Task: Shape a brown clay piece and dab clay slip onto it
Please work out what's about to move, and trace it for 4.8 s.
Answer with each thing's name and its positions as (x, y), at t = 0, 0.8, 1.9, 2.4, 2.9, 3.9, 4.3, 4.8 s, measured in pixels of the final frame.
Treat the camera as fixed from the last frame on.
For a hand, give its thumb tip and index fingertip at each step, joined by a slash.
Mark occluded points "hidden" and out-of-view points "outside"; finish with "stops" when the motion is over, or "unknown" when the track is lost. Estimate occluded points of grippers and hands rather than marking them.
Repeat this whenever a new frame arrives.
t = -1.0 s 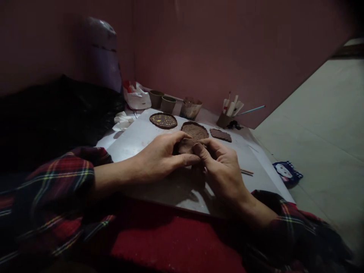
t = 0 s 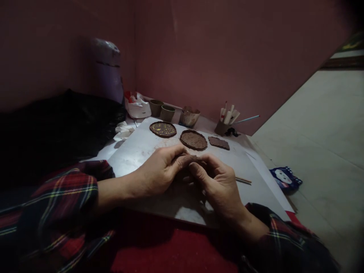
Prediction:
brown clay piece: (189, 163) (186, 160) (193, 155) (194, 160) (195, 160) (193, 166) (190, 168) (189, 166)
left hand: (195, 156)/(190, 168) (198, 174)/(196, 159) (177, 154)/(198, 139) (193, 163)/(202, 159) (195, 160)/(192, 158) (197, 158)/(195, 165) (204, 168)/(197, 167) (200, 165)/(199, 166)
right hand: (189, 166)/(190, 167) (196, 159)/(192, 158) (203, 152)/(201, 162) (216, 149)/(196, 174) (194, 166)/(195, 161) (192, 168)/(191, 171) (192, 169)/(190, 174) (195, 163)/(190, 170)

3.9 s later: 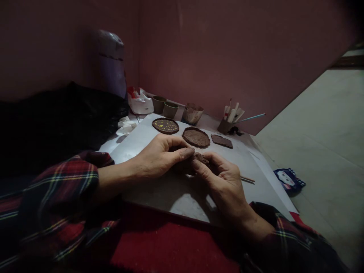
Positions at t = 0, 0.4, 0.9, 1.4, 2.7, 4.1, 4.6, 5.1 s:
brown clay piece: (195, 160) (191, 162) (190, 160) (190, 161) (187, 163) (186, 169) stops
left hand: (199, 151)/(196, 158) (206, 161)/(198, 161) (202, 159)/(200, 160) (198, 157)/(202, 154) (195, 148)/(193, 157) (197, 157)/(192, 161) (199, 157)/(188, 160) (201, 156)/(188, 162)

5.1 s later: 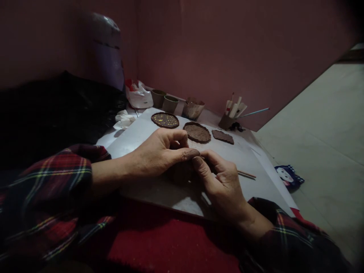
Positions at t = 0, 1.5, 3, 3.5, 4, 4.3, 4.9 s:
brown clay piece: (184, 167) (183, 166) (190, 155) (189, 152) stops
left hand: (202, 152)/(188, 158) (197, 151)/(189, 156) (200, 167)/(198, 155) (200, 162)/(199, 153) (202, 161)/(200, 152) (205, 159)/(202, 153) (199, 162)/(199, 153)
right hand: (194, 159)/(189, 166) (193, 158)/(193, 168) (199, 152)/(194, 157) (197, 154)/(195, 155) stops

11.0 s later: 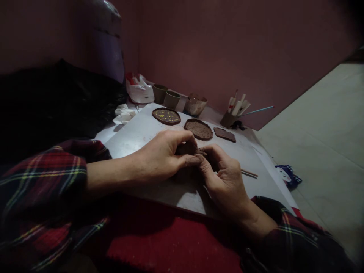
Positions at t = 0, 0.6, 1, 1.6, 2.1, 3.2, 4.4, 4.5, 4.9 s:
brown clay piece: (189, 151) (189, 151) (189, 151) (190, 151) (193, 149) (197, 150) (195, 147) stops
left hand: (201, 159)/(197, 156) (202, 158)/(197, 157) (202, 158)/(197, 158) (204, 163)/(202, 157) (206, 160)/(207, 141) (208, 167)/(206, 144) (201, 159)/(204, 147) (198, 157)/(202, 147) (191, 157)/(195, 154)
right hand: (196, 157)/(197, 160) (195, 157)/(196, 161) (195, 157)/(196, 159) (199, 157)/(197, 157) (204, 153)/(203, 151) (211, 150)/(208, 150) (204, 150)/(204, 147) (201, 151)/(202, 147) (197, 155)/(194, 149)

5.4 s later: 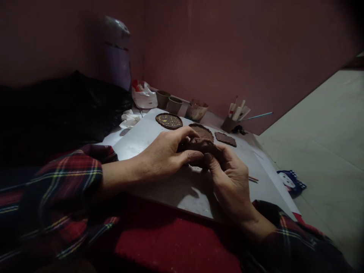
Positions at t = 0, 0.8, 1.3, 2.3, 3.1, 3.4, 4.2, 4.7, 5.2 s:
left hand: (203, 153)/(202, 143) (195, 151)/(198, 151) (197, 150)/(203, 143) (189, 156)/(202, 147) (195, 153)/(207, 138) (190, 155)/(201, 142) (193, 149)/(200, 132) (200, 154)/(205, 141) (195, 160)/(218, 150)
right hand: (204, 153)/(204, 148) (195, 162)/(193, 151) (198, 160)/(196, 151) (198, 160)/(194, 154) (206, 154)/(206, 147) (199, 157)/(196, 154) (206, 152)/(205, 147) (207, 153)/(207, 148) (211, 146)/(203, 141)

